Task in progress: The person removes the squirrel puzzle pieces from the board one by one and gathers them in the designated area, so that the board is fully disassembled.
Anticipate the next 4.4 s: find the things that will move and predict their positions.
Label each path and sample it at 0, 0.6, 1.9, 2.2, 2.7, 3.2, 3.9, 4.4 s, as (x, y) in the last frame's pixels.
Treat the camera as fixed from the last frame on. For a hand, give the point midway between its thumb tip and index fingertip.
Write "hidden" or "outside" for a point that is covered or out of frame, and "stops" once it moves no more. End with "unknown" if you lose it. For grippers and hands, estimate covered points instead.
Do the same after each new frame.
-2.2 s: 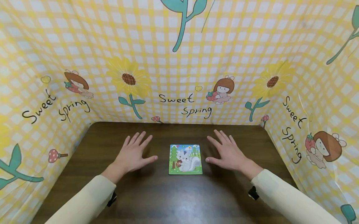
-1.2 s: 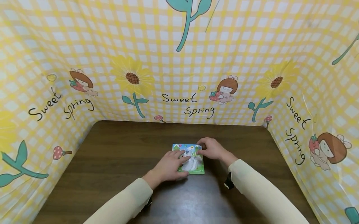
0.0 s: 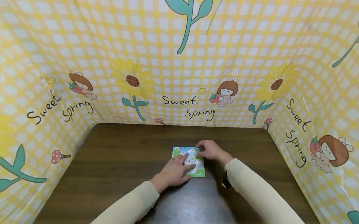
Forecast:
corner puzzle piece with sun and trees: (198, 152) (198, 152) (197, 151) (197, 152) (212, 151) (234, 154) (246, 155) (247, 155)
left hand: (187, 170) (188, 169) (187, 170) (187, 170) (186, 169) (180, 169) (173, 171) unknown
right hand: (190, 151) (190, 151) (190, 150) (191, 149) (207, 147) (229, 149) (241, 152) (241, 152)

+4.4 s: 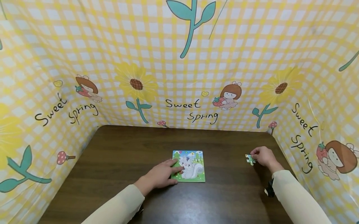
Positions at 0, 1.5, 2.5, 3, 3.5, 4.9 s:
blue sky edge puzzle piece: (188, 156) (188, 156) (189, 155) (187, 155) (187, 155) (230, 156)
right hand: (245, 155) (186, 154) (184, 154) (184, 155) (184, 153) (226, 152)

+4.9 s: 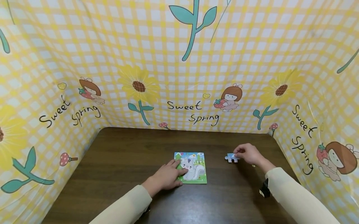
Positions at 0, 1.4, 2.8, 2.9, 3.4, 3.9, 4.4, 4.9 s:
right hand: (227, 154) (232, 156) (177, 158) (177, 158) (175, 157) (176, 155) (176, 155) (179, 151)

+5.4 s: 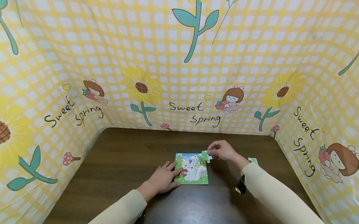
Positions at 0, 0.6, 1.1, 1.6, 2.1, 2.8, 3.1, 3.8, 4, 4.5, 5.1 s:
corner puzzle piece with green treetop: (206, 156) (222, 159) stops
edge puzzle piece with white squirrel tail: (201, 169) (201, 169) (201, 169) (201, 169) (201, 169) (201, 169) (200, 167) (200, 167) (199, 167) (201, 166) (233, 165)
left hand: (176, 175) (176, 175) (176, 176) (176, 175) (182, 175) (188, 182) (188, 183) unknown
right hand: (201, 151) (216, 154) (218, 157) (217, 156) (202, 159) (193, 164) (191, 165) (192, 164) (192, 164) (197, 159) (229, 160)

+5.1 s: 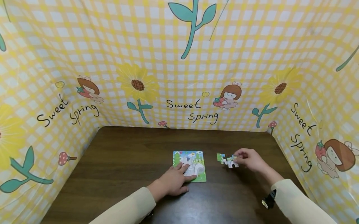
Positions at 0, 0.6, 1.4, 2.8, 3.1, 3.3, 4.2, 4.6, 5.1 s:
edge puzzle piece with white squirrel tail: (231, 162) (251, 173) (255, 174) stops
right hand: (227, 158) (247, 168) (250, 169) (185, 161) (183, 162) (183, 162) (183, 160) (183, 159) (189, 156)

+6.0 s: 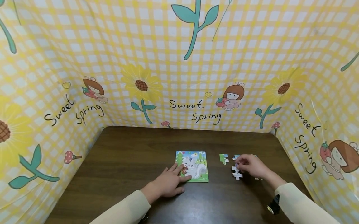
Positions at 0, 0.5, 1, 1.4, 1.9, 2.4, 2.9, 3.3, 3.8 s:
right hand: (229, 164) (234, 166) (233, 166) (231, 164) (204, 158) (180, 163) (177, 163) stops

